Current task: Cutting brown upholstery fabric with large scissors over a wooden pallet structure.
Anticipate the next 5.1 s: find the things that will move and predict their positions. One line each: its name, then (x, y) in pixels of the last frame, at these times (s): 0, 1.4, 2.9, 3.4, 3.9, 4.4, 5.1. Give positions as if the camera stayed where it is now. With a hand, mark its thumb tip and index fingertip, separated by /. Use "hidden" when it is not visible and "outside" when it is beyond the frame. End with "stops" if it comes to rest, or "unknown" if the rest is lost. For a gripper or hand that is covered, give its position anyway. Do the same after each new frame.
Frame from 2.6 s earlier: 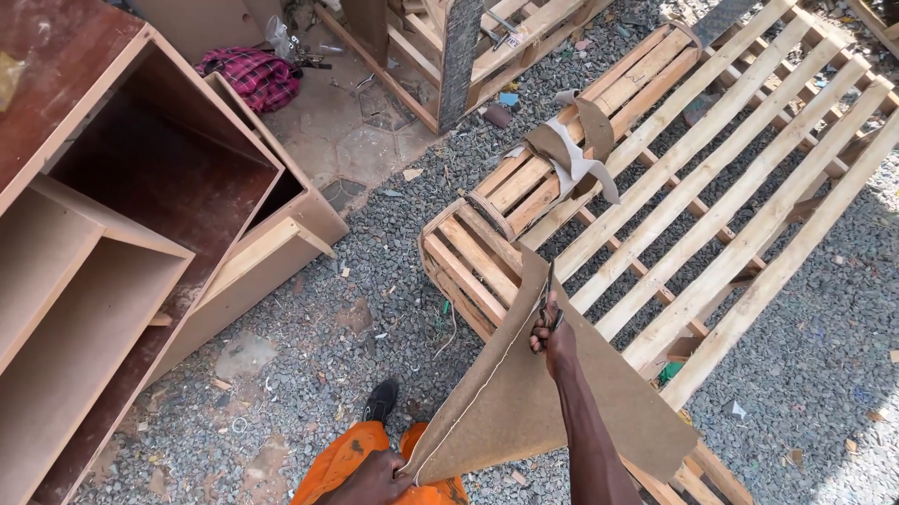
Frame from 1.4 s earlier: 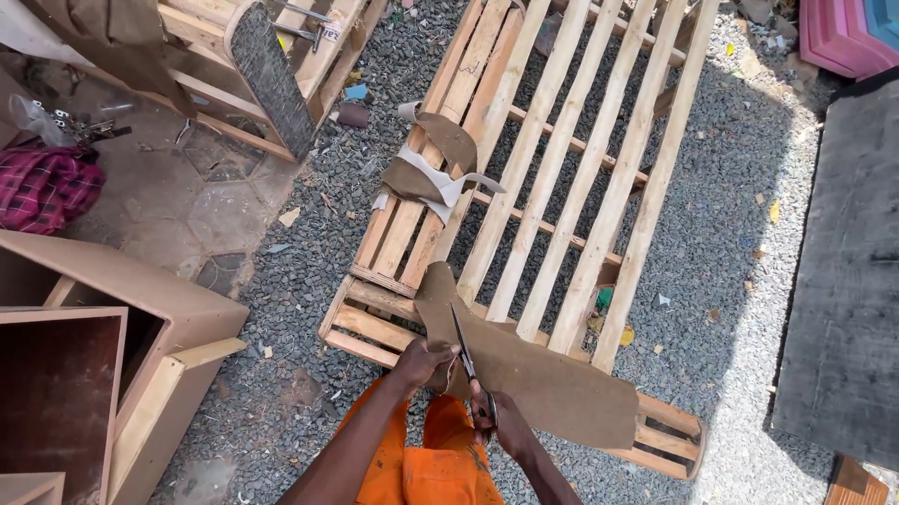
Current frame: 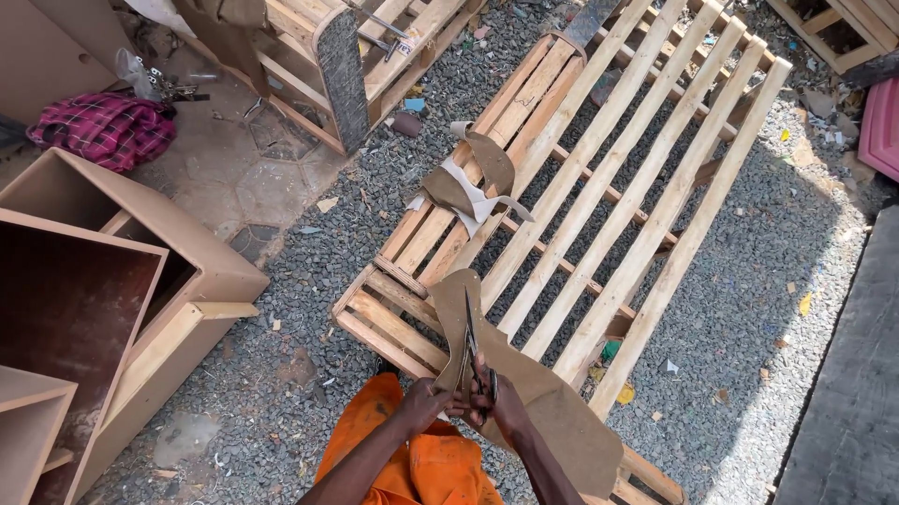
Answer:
large scissors: (473, 351) (502, 284) (551, 362) (534, 440) outside (632, 500) outside
large brown fabric sheet: (527, 393) (517, 396) (500, 380) (500, 380) (493, 443) (517, 448) (539, 421)
brown fabric strip with white backing: hidden (467, 312) (473, 175) (453, 230) stops
left hand: (458, 394)/(459, 403) (433, 371)/(439, 381) (463, 229)/(492, 212) (419, 401)/(413, 382) (459, 471)/(466, 460) (496, 462)/(491, 436) (500, 459)/(486, 443)
right hand: (481, 354)/(476, 395) (503, 285)/(487, 317) (552, 368)/(524, 385) (526, 447)/(504, 469) outside (571, 481)/(583, 486) outside

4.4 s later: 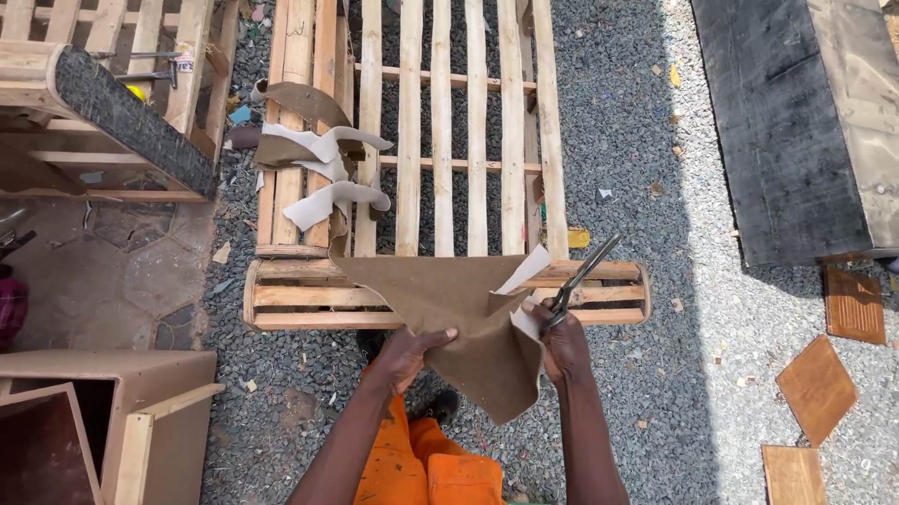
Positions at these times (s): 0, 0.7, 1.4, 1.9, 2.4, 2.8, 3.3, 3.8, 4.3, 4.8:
large scissors: (573, 283) (570, 345) outside outside outside (471, 500) (467, 476) (469, 446) (465, 425) (467, 406)
large brown fabric sheet: (464, 311) (477, 282) (480, 333) (477, 339) (474, 341) (473, 337) (476, 335) (480, 327) stops
left hand: (448, 332)/(441, 319) (461, 332)/(452, 333) (468, 429)/(466, 430) (469, 452)/(463, 441) (460, 451)/(454, 447) (458, 445)/(453, 442) (454, 442)/(447, 456) (447, 449)/(450, 467) (447, 455)/(442, 467) (461, 472)/(442, 491)
right hand: (520, 304)/(534, 302) (530, 354)/(545, 359) outside outside outside outside (463, 477)/outside (465, 452)/(475, 493) (465, 430)/(471, 471) (466, 410)/(474, 452)

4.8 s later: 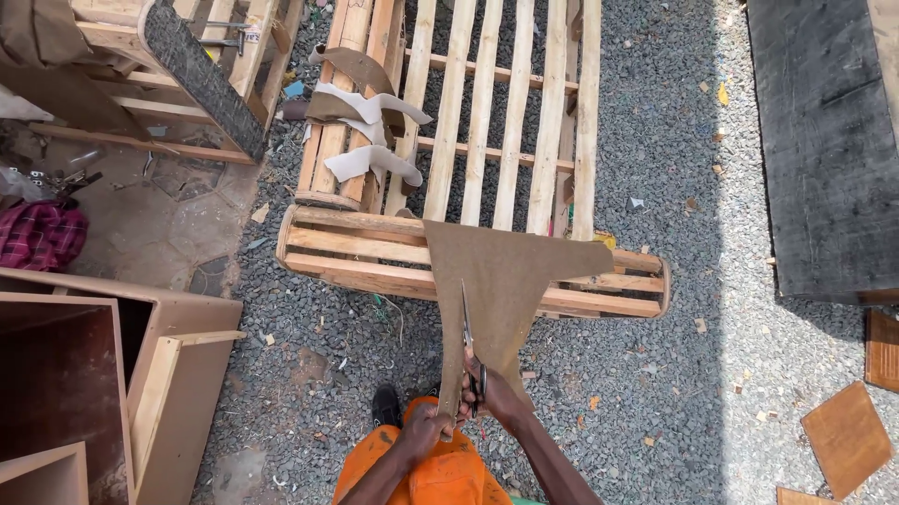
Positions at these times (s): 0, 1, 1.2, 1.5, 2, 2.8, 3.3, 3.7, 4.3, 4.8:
large scissors: (469, 345) (470, 319) (467, 312) (464, 300) (456, 293) (428, 268) (420, 259) (406, 253) (402, 260) (411, 250)
large brown fabric sheet: (494, 285) (502, 259) (499, 248) (500, 243) (491, 248) (480, 261) (469, 246) (468, 254) (485, 273) (483, 259)
left hand: (455, 418)/(435, 431) (450, 343)/(426, 306) (457, 296)/(452, 288) (455, 292)/(456, 282) (450, 307)/(445, 310) (426, 343)/(416, 343) (436, 333)/(410, 329) (448, 366)/(430, 366) (523, 400)/(521, 400) (432, 354)/(427, 354)
right hand: (467, 348)/(470, 389) (466, 328)/(482, 360) (462, 323)/(479, 357) (460, 305)/(467, 349) (447, 298)/(466, 334) (423, 276)/(445, 306) (416, 266)/(439, 291) (402, 260)/(430, 284) (399, 267)/(420, 292) (408, 263)/(426, 280)

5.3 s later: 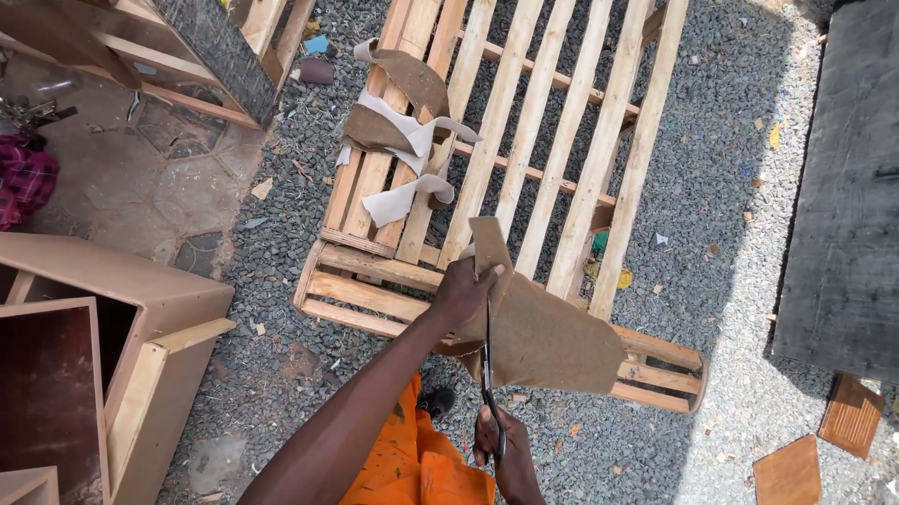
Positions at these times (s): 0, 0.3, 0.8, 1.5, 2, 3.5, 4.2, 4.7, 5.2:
large scissors: (487, 382) (450, 352) (421, 342) (424, 351) (412, 329) (513, 198) (543, 356) (558, 404) (600, 496)
large brown fabric sheet: (541, 337) (515, 327) (498, 322) (502, 324) (499, 324) (498, 319) (494, 316) (494, 316) (494, 337)
long brown fabric strip: hidden hidden hidden hidden hidden (414, 286) (438, 81) (396, 99) (396, 99)
left hand: (496, 265)/(482, 281) (446, 287)/(449, 299) (413, 327)/(411, 341) (414, 359)/(399, 373) (416, 364)/(395, 371) (419, 328)/(412, 338) (343, 98)/(337, 106) (388, 365)/(381, 368) (472, 404)/(467, 378)
right hand: (479, 404)/(488, 440) (441, 367)/(451, 397) (428, 352)/(430, 396) (424, 358)/(441, 396) (420, 333)/(429, 374) (507, 206)/(489, 241) (540, 372)/(517, 395) (555, 419)/(529, 444) outside

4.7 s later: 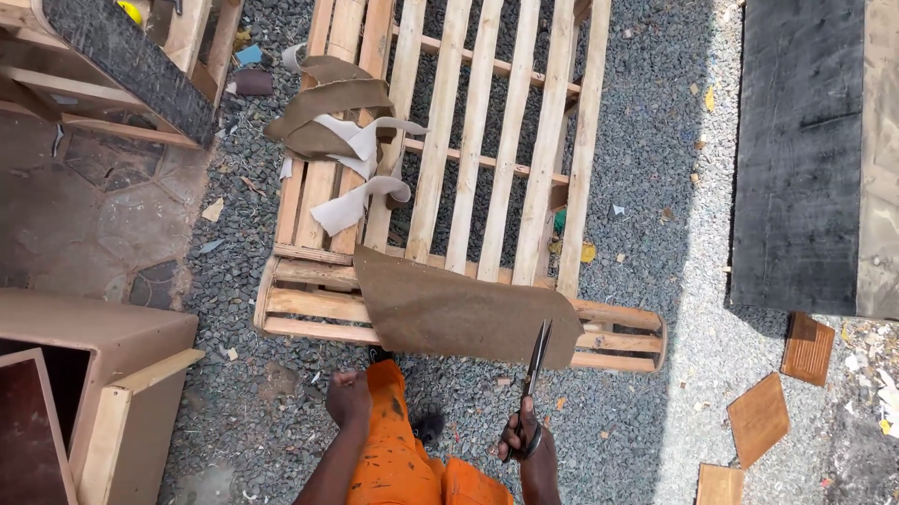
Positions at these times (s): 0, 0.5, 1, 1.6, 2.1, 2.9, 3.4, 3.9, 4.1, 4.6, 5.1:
large scissors: (531, 386) (580, 466) (599, 444) (776, 310) (662, 398) outside outside outside outside outside outside
large brown fabric sheet: (464, 311) (465, 330) (483, 393) (593, 275) (542, 315) (528, 426) (524, 417) (533, 468) (532, 472) (529, 460) (532, 467)
left hand: (365, 372)/(358, 376) (451, 398)/(445, 373) (465, 474)/(472, 450) (540, 270)/(528, 264) (500, 415)/(506, 402) outside outside outside outside outside outside
right hand: (529, 401)/(508, 428) (548, 483)/(553, 490) (600, 440)/(563, 412) (698, 302)/(704, 301) (622, 380)/(625, 388) outside outside outside outside outside outside

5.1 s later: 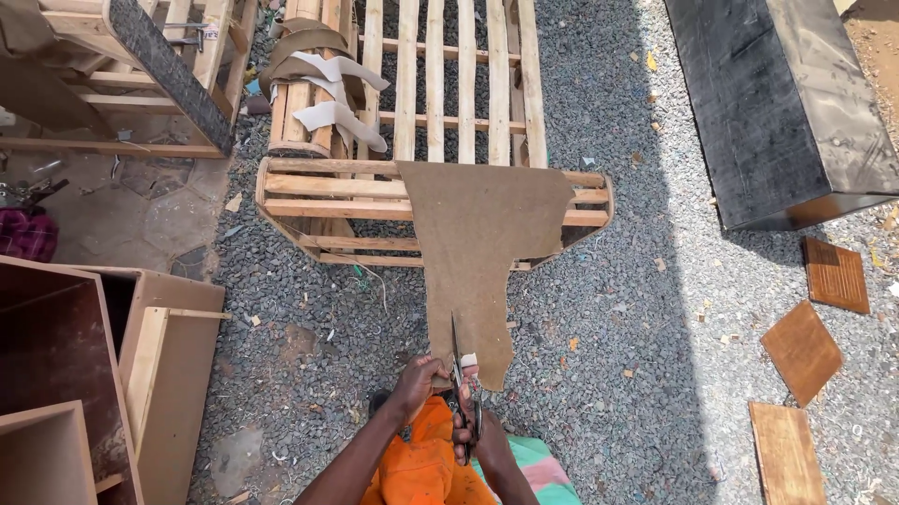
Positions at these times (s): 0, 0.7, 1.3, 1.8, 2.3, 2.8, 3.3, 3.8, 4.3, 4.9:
large scissors: (459, 382) (461, 350) (458, 329) (467, 309) (467, 303) (451, 298) (440, 292) (442, 298) (435, 282) (421, 255)
large brown fabric sheet: (475, 241) (472, 233) (473, 231) (480, 220) (480, 208) (473, 210) (464, 197) (462, 197) (461, 206) (453, 197)
left hand: (446, 369)/(438, 379) (442, 375)/(434, 393) (439, 391)/(429, 403) (444, 389)/(425, 390) (460, 295)/(457, 284) (445, 297)/(431, 289) (427, 294)/(413, 285) (425, 277)/(419, 286) (425, 286)/(411, 296) (414, 286)/(402, 299)
right hand: (466, 389)/(456, 427) (465, 359)/(451, 396) (461, 328)/(465, 365) (468, 316)/(477, 347) (467, 307)/(473, 340) (454, 301)/(457, 334) (445, 296)/(449, 323) (442, 308)/(453, 336) (439, 282)/(443, 315) (422, 254)/(427, 288)

